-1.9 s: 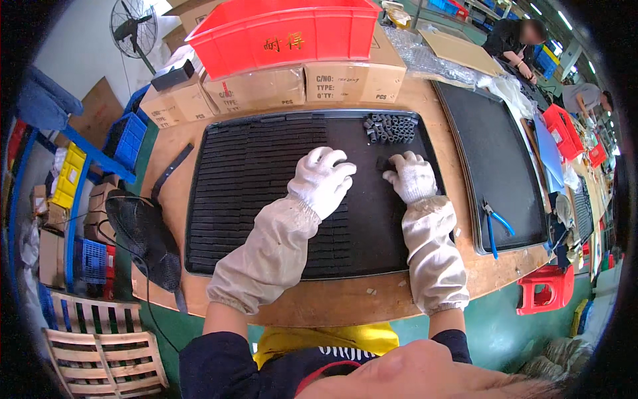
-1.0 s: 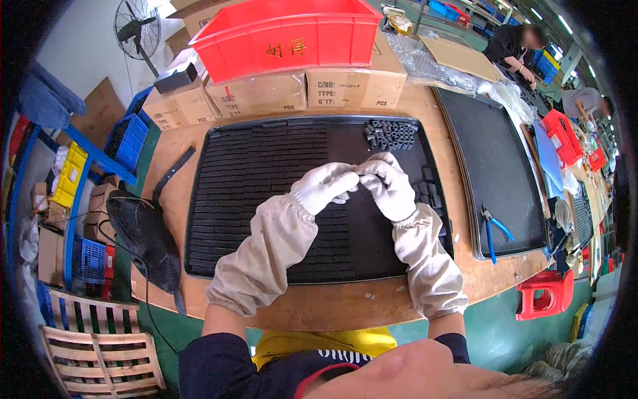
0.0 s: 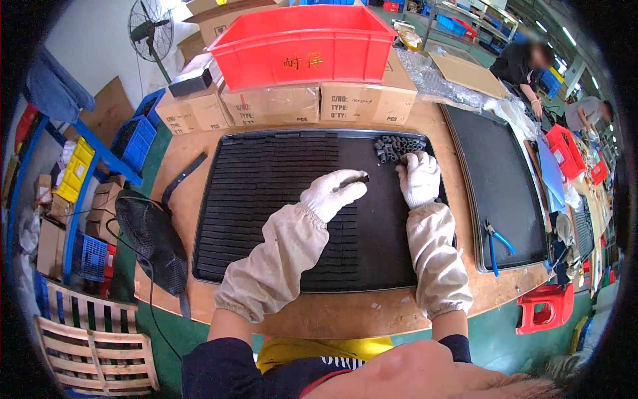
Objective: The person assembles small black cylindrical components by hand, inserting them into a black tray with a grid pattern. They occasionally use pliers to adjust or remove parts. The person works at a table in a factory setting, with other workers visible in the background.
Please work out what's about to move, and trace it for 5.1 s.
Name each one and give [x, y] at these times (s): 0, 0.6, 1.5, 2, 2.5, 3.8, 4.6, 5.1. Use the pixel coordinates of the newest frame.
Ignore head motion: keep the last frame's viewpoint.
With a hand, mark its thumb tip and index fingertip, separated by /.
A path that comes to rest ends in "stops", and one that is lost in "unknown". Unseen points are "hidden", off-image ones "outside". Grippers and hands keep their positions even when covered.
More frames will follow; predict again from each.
small black rubber part: hidden hidden hidden [435, 181] [387, 176] [358, 176] [356, 176] hidden
left hand: [363, 189]/[363, 177] [359, 194]/[357, 183] [345, 200]/[347, 192] [351, 197]/[347, 186] [362, 188]/[361, 176] [359, 183]/[357, 176] [354, 184]/[351, 173] [342, 195]/[348, 185]
right hand: [398, 167]/[405, 158] [378, 184]/[377, 178] [431, 160]/[431, 154] [439, 187]/[437, 179] [397, 178]/[398, 173] [404, 159]/[405, 154] [377, 180]/[376, 171] [437, 153]/[439, 149]

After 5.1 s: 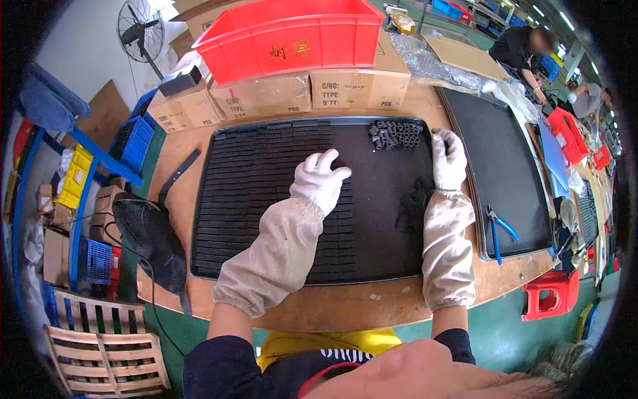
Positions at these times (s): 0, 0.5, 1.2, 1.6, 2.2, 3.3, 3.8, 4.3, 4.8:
small black rubber part: hidden [428, 167] [367, 173] [364, 177] [357, 167] [337, 163] hidden hidden hidden
small black rubber part: hidden hidden hidden hidden hidden hidden hidden [433, 151] [423, 162]
left hand: [337, 183]/[343, 173] [342, 184]/[349, 171] [363, 182]/[361, 178] [359, 181]/[361, 178] [350, 174]/[354, 167] [339, 169]/[338, 156] [334, 176]/[345, 168] [338, 180]/[351, 171] [347, 174]/[357, 161]
right hand: [433, 136]/[436, 132] [420, 177]/[429, 162] [369, 179]/[366, 171] [393, 157]/[394, 147] [418, 148]/[422, 142] [391, 152]/[389, 144] [416, 139]/[416, 133] [429, 154]/[434, 146] [426, 170]/[426, 163]

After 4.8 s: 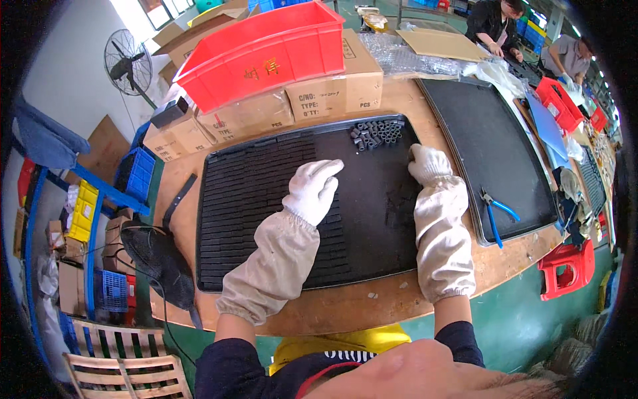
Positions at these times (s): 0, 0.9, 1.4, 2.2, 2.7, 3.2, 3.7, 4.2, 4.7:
small black rubber part: [411, 157] [345, 172] [340, 169] [340, 171] [347, 171] hidden hidden hidden hidden
left hand: [332, 179]/[339, 165] [342, 178]/[344, 175] [339, 173]/[341, 176] [339, 179]/[335, 171] [345, 177]/[344, 176] [302, 151]/[311, 150] [305, 155]/[315, 154] [361, 197]/[364, 189] [385, 235]/[388, 222]
right hand: [415, 163]/[414, 157] [350, 173]/[346, 166] [380, 149]/[378, 141] [352, 169]/[354, 162] [352, 177]/[352, 169] [354, 161]/[354, 150] [362, 162]/[351, 150] [415, 142]/[416, 135] [394, 149]/[397, 141]

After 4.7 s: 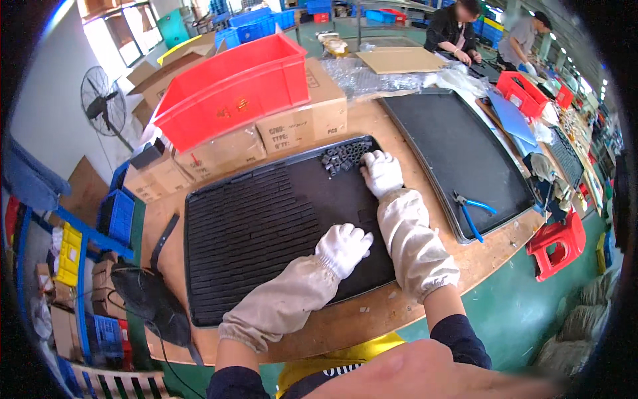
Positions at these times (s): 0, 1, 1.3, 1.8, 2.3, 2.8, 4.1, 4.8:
left hand: [366, 252]/[368, 238] [306, 203]/[302, 198] [308, 203]/[309, 199] [311, 204]/[310, 198] [310, 203]/[312, 199] [298, 194]/[295, 185] [313, 212]/[318, 198] [288, 199]/[295, 189]
right hand: [364, 169]/[366, 160] [316, 202]/[311, 191] [317, 201]/[313, 195] [330, 185]/[330, 180] [320, 200]/[318, 192] [349, 162]/[348, 154] [358, 174]/[351, 166] [308, 209]/[303, 201]

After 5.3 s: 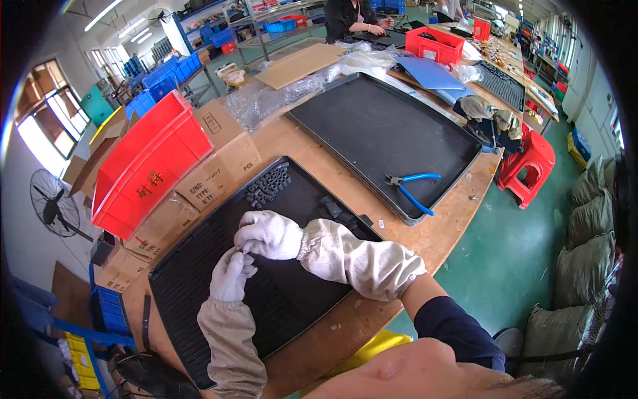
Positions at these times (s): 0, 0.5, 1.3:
right hand: [246, 248]/[241, 244] [242, 241]/[242, 229] [248, 251]/[245, 245]

